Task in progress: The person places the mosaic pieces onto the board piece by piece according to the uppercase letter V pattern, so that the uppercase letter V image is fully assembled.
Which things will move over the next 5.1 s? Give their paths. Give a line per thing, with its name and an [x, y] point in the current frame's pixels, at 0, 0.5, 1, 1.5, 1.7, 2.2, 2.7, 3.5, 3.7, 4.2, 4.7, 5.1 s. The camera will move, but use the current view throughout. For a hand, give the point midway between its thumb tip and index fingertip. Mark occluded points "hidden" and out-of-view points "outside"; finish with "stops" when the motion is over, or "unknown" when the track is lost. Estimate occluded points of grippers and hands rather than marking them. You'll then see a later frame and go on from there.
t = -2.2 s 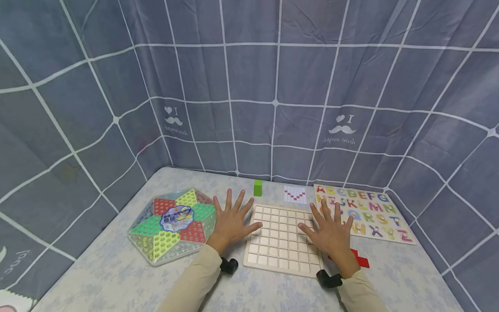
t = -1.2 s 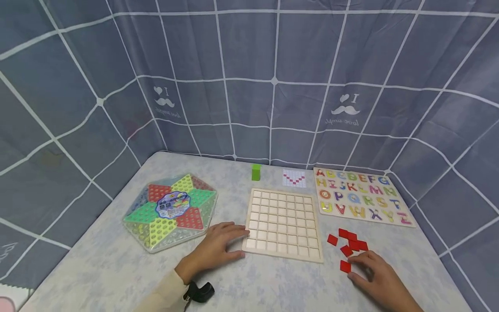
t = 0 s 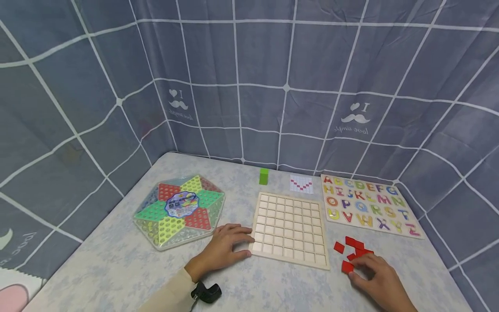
red square mosaic tile: [347, 267] [302, 217] [264, 211] stops
red square mosaic tile: [339, 247] [339, 247] [339, 247] [339, 247] [339, 247] [339, 247] [339, 247] [339, 247] [339, 247] [339, 248] [338, 249] [326, 229]
right hand: [346, 270] [303, 221] [264, 213] [263, 214] [263, 215] [264, 215] [263, 213] [338, 251] [337, 253] [339, 253] [338, 253] [324, 232]

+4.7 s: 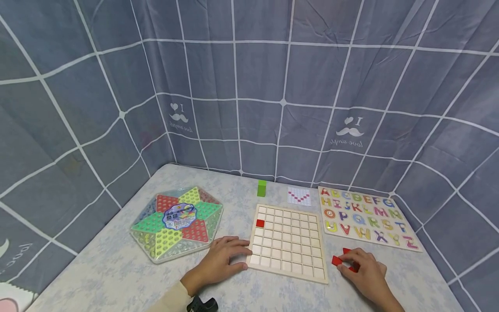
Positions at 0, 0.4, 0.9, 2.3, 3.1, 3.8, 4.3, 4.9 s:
red square mosaic tile: [337, 261] [323, 240] [270, 226] [268, 232] stops
right hand: [336, 264] [322, 243] [269, 228] [268, 234] [267, 234] [348, 255] [346, 258] [340, 248]

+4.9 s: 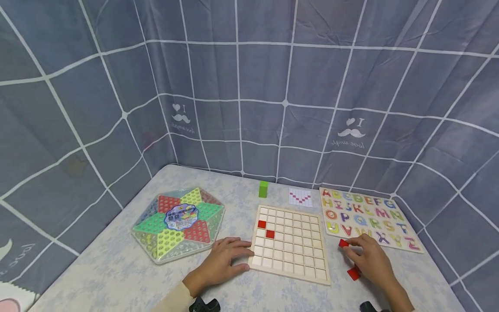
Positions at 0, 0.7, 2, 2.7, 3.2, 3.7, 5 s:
red square mosaic tile: [344, 244] [281, 241] [278, 244] stops
red square mosaic tile: [371, 268] [371, 268] [371, 268] [371, 268] [371, 268] [371, 267] [293, 250]
right hand: [342, 249] [281, 243] [278, 247] [305, 245] [373, 269] [371, 272] [292, 253]

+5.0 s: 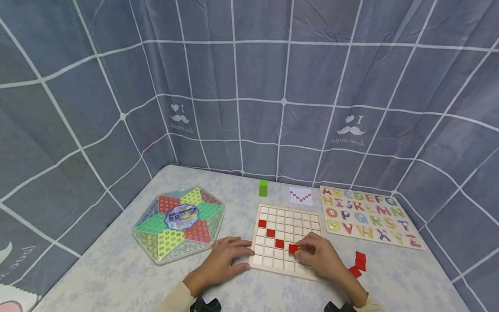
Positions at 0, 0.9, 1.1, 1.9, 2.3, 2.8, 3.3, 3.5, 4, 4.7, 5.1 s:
red square mosaic tile: [360, 257] [360, 257] [360, 257] [360, 257] [360, 257] [360, 257] [360, 257] [361, 256] [364, 257] [365, 248] [327, 241]
right hand: [293, 251] [289, 258] [290, 258] [289, 258] [289, 259] [309, 245] [362, 262] [362, 262] [364, 260] [363, 252] [327, 244]

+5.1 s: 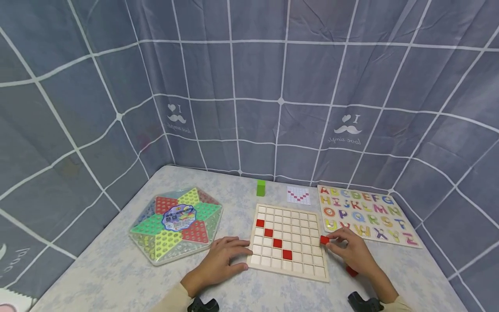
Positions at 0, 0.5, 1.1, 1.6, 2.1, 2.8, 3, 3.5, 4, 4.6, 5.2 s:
red square mosaic tile: [324, 240] [296, 245] stops
red square mosaic tile: [358, 263] [358, 263] [358, 263] [358, 263] [358, 264] [358, 264] [358, 264] [356, 259] [321, 236] [307, 238] [306, 239]
right hand: [324, 243] [295, 247] [296, 249] [296, 248] [318, 243] [357, 268] [357, 268] [354, 262] [319, 237] [305, 239] [304, 239]

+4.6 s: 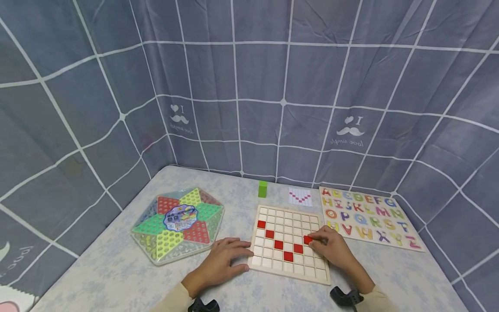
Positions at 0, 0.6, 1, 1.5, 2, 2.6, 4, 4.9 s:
red square mosaic tile: [353, 274] [353, 274] [353, 274] [353, 274] [353, 274] [353, 273] [328, 237] [316, 234]
right hand: [306, 240] [305, 241] [305, 241] [306, 241] [323, 236] [350, 276] [325, 241] [313, 235]

